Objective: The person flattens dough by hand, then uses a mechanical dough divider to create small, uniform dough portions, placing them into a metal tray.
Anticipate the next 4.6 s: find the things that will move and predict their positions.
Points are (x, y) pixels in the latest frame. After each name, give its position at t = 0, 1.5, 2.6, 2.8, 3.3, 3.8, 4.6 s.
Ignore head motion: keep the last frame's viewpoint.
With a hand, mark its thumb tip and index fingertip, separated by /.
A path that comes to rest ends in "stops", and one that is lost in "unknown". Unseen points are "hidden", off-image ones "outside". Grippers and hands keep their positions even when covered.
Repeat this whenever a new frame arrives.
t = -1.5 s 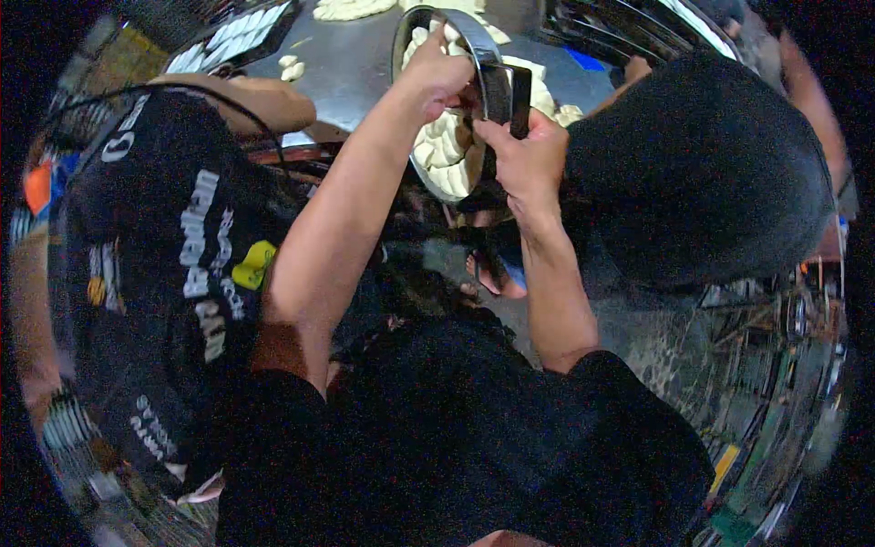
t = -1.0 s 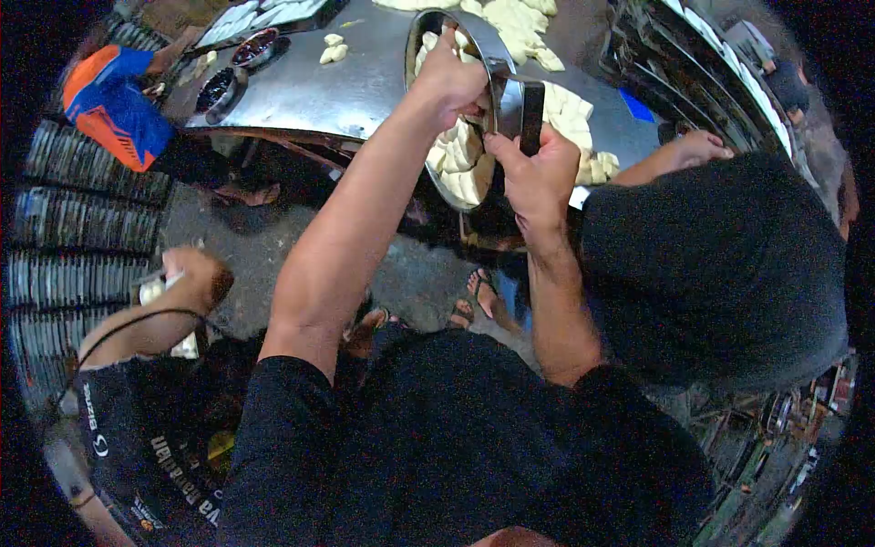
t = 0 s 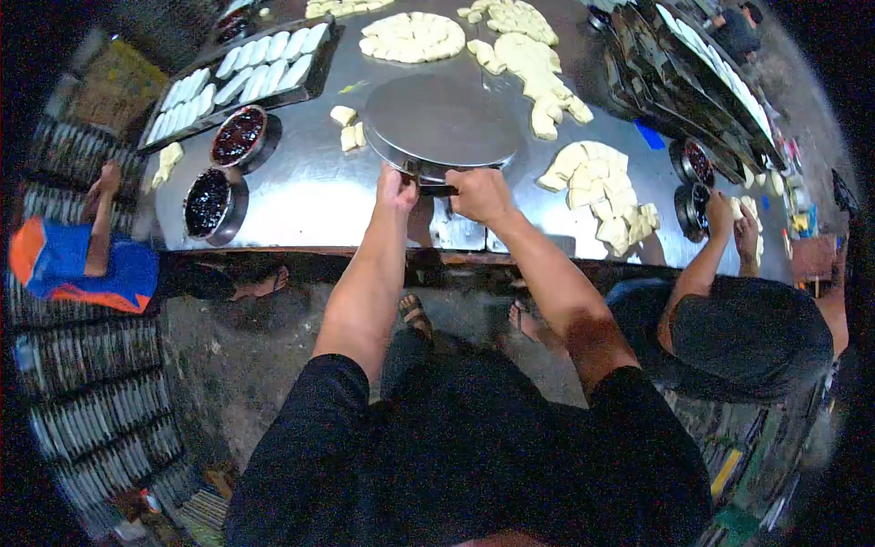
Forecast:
round metal pan with handle: (442, 123) outside outside outside outside (711, 508) (789, 372)
left hand: (401, 149)/(404, 146) (142, 482)/(147, 459) (422, 534)/(418, 534) (445, 527)/(439, 523) outside/(629, 546) (685, 487)/(683, 484) (777, 368)/(780, 358)
right hand: (456, 192)/(458, 186) outside outside outside outside (703, 522)/(705, 519) (792, 388)/(789, 393)

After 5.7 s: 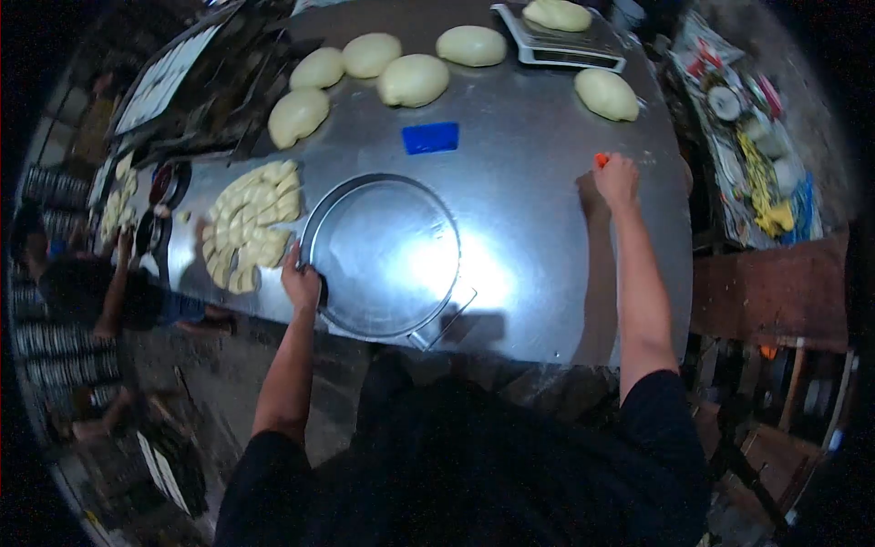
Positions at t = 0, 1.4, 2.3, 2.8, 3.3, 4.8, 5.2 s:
round metal pan with handle: (380, 256) (371, 230) (361, 230) (364, 220) (373, 217) stops
pastry brush with orange-tipped handle: (610, 161) (574, 245) (654, 228) stops
large dough ball: (606, 94) (606, 94) (605, 82) (525, 166) (454, 349) (525, 267) (540, 285)
left hand: (306, 267)/(298, 241) (275, 237)/(270, 225) (301, 208)/(295, 199) (302, 210)/(292, 196) (428, 304)/(429, 261) (505, 335)/(524, 305) (523, 279)/(525, 239)
right hand: (600, 162)/(610, 161) (519, 257)/(525, 243) (612, 90)/(619, 88) (579, 160)/(566, 133) (506, 333)/(566, 268) (510, 222)/(535, 183) (539, 279)/(569, 249)

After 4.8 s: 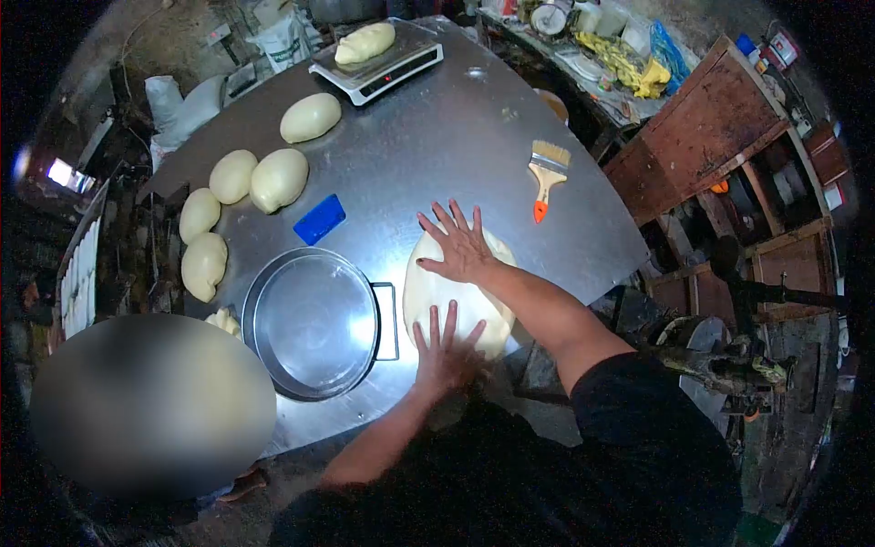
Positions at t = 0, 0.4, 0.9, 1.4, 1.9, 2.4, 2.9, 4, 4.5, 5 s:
large dough ball: (459, 291) (485, 298) (476, 298) (539, 402) (492, 414) (522, 312) (491, 287) (505, 439) (380, 525) (365, 468)
left hand: (480, 356)/(479, 322) (464, 302)/(444, 268) (433, 257)/(425, 244) (554, 446)/(559, 425) (361, 449)/(432, 408) (415, 313)/(422, 311) (488, 270)/(471, 235) (391, 498)/(422, 476) outside outside/(268, 505)
right hand: (423, 262)/(423, 216) (477, 293)/(486, 251) (455, 308)/(461, 265) (529, 374)/(518, 364) (509, 365)/(487, 352) (500, 331)/(491, 297) unknown

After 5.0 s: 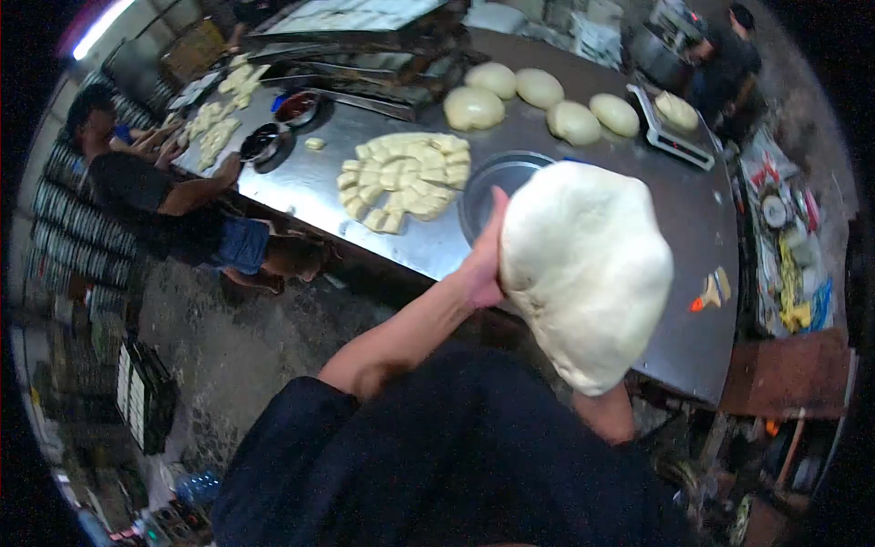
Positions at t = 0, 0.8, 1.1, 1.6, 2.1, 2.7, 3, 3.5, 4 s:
round metal pan with handle: (495, 191) (495, 191) (495, 191) (495, 191) (495, 191) (529, 253) (522, 331) (549, 466) (612, 500)
large dough ball: (585, 271) (516, 197) (532, 218) (531, 225) (532, 220) (547, 257) (537, 350) (562, 495) (624, 523)
left hand: (493, 181)/(550, 201) (509, 223)/(507, 195) (533, 206)/(533, 188) (528, 210)/(529, 186) (524, 224)/(521, 198) (483, 233)/(480, 245) (495, 311)/(495, 315) (567, 457)/(560, 451) (632, 504)/(633, 491)
right hand: (630, 281)/(613, 262) (524, 201)/(530, 178) (550, 206)/(550, 186) (549, 208)/(549, 188) (560, 218)/(563, 198) (576, 301)/(602, 314) (554, 400)/(568, 420) (550, 536)/(547, 539) outside

